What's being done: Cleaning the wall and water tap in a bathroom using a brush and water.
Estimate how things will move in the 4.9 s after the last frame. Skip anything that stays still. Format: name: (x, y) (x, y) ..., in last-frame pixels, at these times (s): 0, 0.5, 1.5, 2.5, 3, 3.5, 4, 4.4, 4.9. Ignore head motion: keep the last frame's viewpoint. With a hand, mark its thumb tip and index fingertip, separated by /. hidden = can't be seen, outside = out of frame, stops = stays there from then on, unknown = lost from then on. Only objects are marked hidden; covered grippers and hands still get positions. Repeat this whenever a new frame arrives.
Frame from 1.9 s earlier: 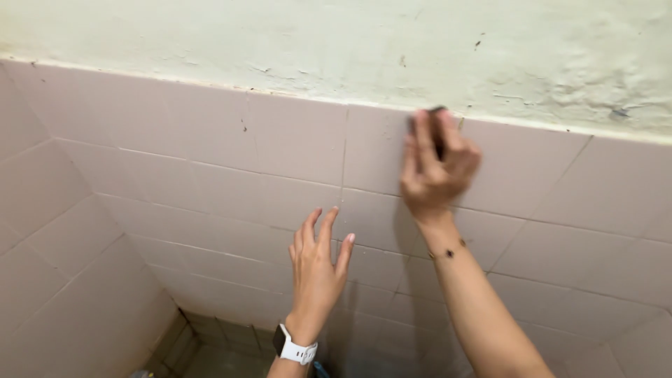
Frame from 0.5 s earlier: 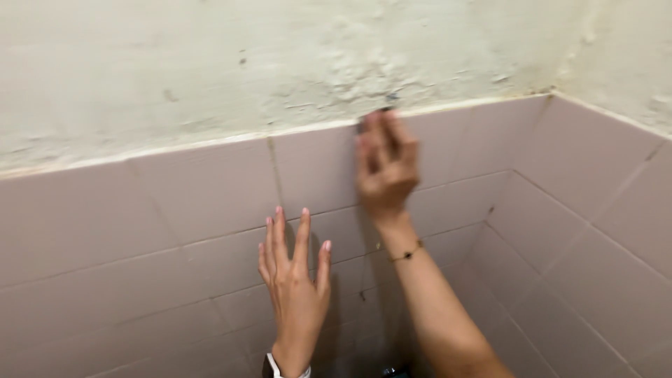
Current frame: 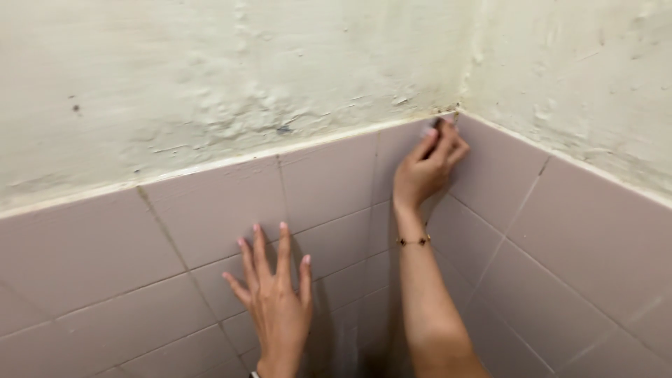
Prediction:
small dark scrub brush: (437, 135) (358, 160) (438, 177) (318, 205) (251, 269) (244, 280) (138, 274) (64, 352) outside
left hand: (306, 258)/(283, 225) (316, 252)/(295, 222) (311, 252)/(294, 222) (272, 292)/(260, 254) (251, 321)/(239, 300) outside/(165, 356) outside outside outside
right hand: (405, 134)/(419, 122) (372, 162)/(379, 144) (428, 181)/(446, 170) (308, 223)/(312, 208) (257, 269)/(247, 265) (245, 267)/(237, 265) (133, 287)/(116, 282) (75, 349)/(36, 356) (17, 332)/outside

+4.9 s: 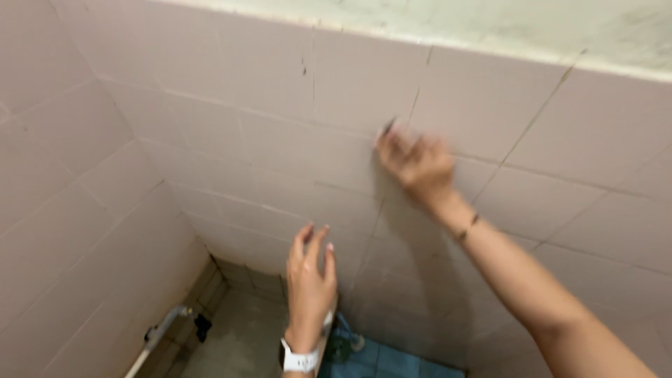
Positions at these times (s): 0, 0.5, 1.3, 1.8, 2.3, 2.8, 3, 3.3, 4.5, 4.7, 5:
small dark scrub brush: (392, 134) (383, 166) (362, 187) (425, 205) (486, 212) (564, 223) (614, 235) (633, 207) outside outside outside
left hand: (328, 246)/(325, 228) (316, 251)/(313, 232) (323, 252)/(322, 233) (324, 244)/(321, 226) (401, 234)/(402, 216) (461, 228)/(462, 208) (463, 229)/(463, 211) (471, 229)/(471, 210) (574, 249)/(583, 208) (573, 253)/(586, 211) (572, 251)/(580, 211)
right hand: (395, 143)/(384, 135) (391, 171)/(377, 160) (365, 190)/(351, 181) (424, 210)/(415, 206) (488, 216)/(506, 212) (545, 224)/(563, 218) (565, 228)/(593, 225) (589, 196)/(629, 191) outside outside outside

